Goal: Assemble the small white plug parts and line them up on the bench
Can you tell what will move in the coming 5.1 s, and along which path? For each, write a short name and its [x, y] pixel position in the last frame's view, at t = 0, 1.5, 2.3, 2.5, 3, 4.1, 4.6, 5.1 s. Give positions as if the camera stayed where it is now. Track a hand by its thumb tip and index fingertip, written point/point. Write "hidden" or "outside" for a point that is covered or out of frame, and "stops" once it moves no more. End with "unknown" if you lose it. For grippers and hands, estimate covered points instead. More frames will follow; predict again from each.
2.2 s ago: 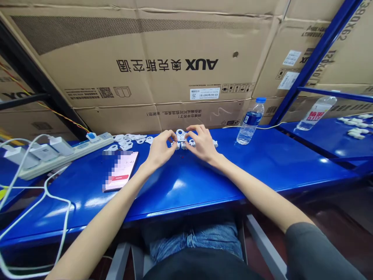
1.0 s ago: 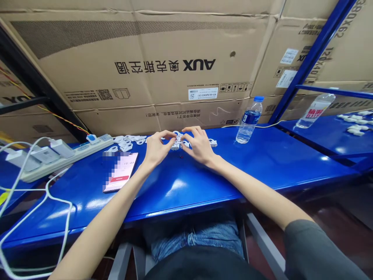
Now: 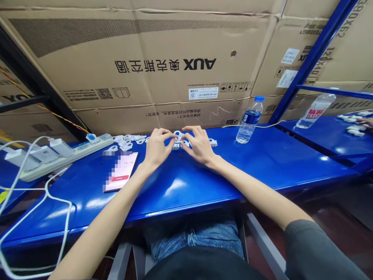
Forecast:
small white plug: hidden hidden hidden hidden [157, 147] [155, 148] [171, 134] [179, 136]
small white plug: [178, 137] [163, 145] stops
left hand: [175, 137]/[178, 137] [161, 145]/[161, 144] [161, 146]/[162, 145] [162, 146]/[163, 145] [156, 151]/[155, 144] [154, 150]/[151, 149] [170, 140]/[168, 138] [177, 142]/[176, 138]

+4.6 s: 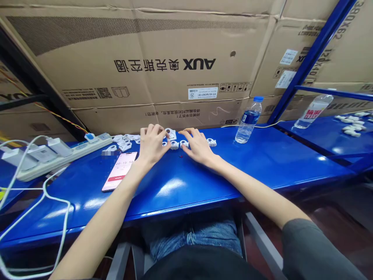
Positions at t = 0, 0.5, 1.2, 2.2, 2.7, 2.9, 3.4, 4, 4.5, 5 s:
small white plug: [171, 134] [179, 136] [182, 135] [181, 136] [180, 136] [178, 137] stops
left hand: [170, 139]/[168, 138] [177, 141]/[175, 138] [177, 156]/[179, 156] [182, 156]/[182, 157] [180, 146]/[179, 148] [177, 139]/[176, 142] [175, 137]/[174, 140] [173, 137]/[173, 138] [173, 136]/[171, 137] [174, 137]/[174, 137]
right hand: [183, 144]/[179, 133] [185, 142]/[182, 138] [187, 141]/[185, 138] [187, 141]/[185, 139] [188, 142]/[185, 139] [187, 142]/[184, 140] [184, 142]/[181, 140] stops

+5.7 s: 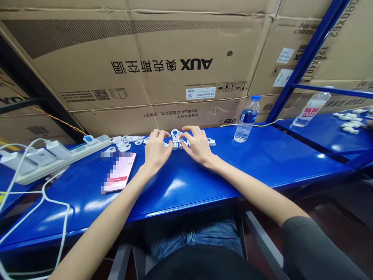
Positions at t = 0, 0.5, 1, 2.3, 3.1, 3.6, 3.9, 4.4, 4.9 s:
small white plug: [175, 135] [176, 135] [176, 136] [154, 148] stops
left hand: [170, 140]/[170, 137] [170, 139]/[171, 139] [175, 143]/[175, 139] [147, 148]/[149, 147] [176, 169]/[167, 157] [178, 173]/[172, 160] [178, 174]/[173, 162] [124, 154]/[133, 123] [147, 166]/[155, 157]
right hand: [182, 141]/[180, 139] [183, 141]/[180, 138] [183, 141]/[181, 138] [185, 153]/[184, 145] [182, 170]/[189, 154] [183, 172]/[190, 156] [185, 170]/[190, 156] [308, 141]/[275, 90] [218, 154]/[203, 148]

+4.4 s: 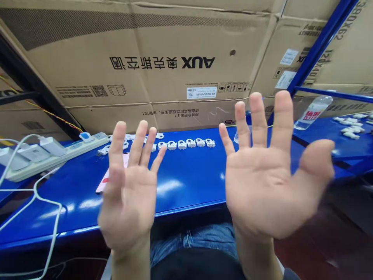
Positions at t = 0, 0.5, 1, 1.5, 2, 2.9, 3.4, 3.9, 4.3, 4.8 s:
small white plug: [210, 143] [210, 143] [210, 143] [210, 143] [210, 143] [194, 137] [182, 150] [180, 154] stops
left hand: [117, 156]/[128, 122] [144, 167]/[153, 158] [141, 158]/[146, 151] [181, 174]/[172, 144] [181, 176]/[181, 157] [177, 161]/[179, 158] [175, 156]/[175, 157] [176, 159]/[175, 160] stops
right hand: [318, 148]/[282, 92] [218, 156]/[203, 149] [221, 148]/[206, 144] [186, 164]/[191, 144] [196, 146]/[197, 132] [199, 143]/[195, 140] [187, 156]/[183, 153] [187, 158]/[182, 156] stops

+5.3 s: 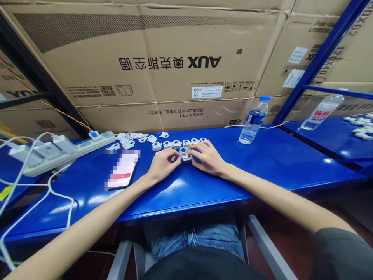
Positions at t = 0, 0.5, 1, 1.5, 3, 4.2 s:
small white plug: [204, 140] [204, 140] [204, 140] [204, 140] [185, 152] [202, 138]
small white plug: [185, 153] [197, 136] [214, 140] stops
right hand: [193, 158]/[187, 156] [203, 143]/[200, 140] [217, 142]/[216, 140] [217, 143]/[214, 141] [192, 156]/[188, 154] [206, 141]/[204, 140]

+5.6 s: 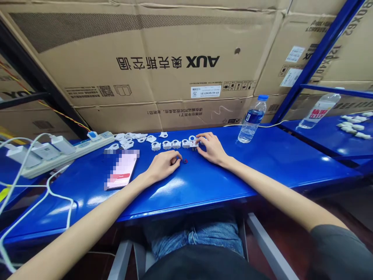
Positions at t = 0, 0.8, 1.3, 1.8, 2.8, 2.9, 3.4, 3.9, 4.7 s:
small white plug: [193, 142] [185, 152] [184, 152] [184, 152] [195, 142] [195, 142] [194, 142] hidden hidden
left hand: [179, 160]/[181, 161] [180, 157]/[180, 158] [181, 159]/[181, 159] [180, 157]/[180, 158] [180, 158]/[180, 159] [180, 159]/[180, 160] [179, 163]/[181, 163] [178, 162]/[180, 162] [174, 152]/[174, 148]
right hand: [198, 147]/[196, 144] [192, 154]/[188, 154] [192, 155]/[188, 155] [191, 154]/[189, 154] [198, 145]/[197, 143] [198, 145]/[197, 143] [198, 144]/[194, 141] [190, 147]/[189, 144] [187, 147]/[185, 146]

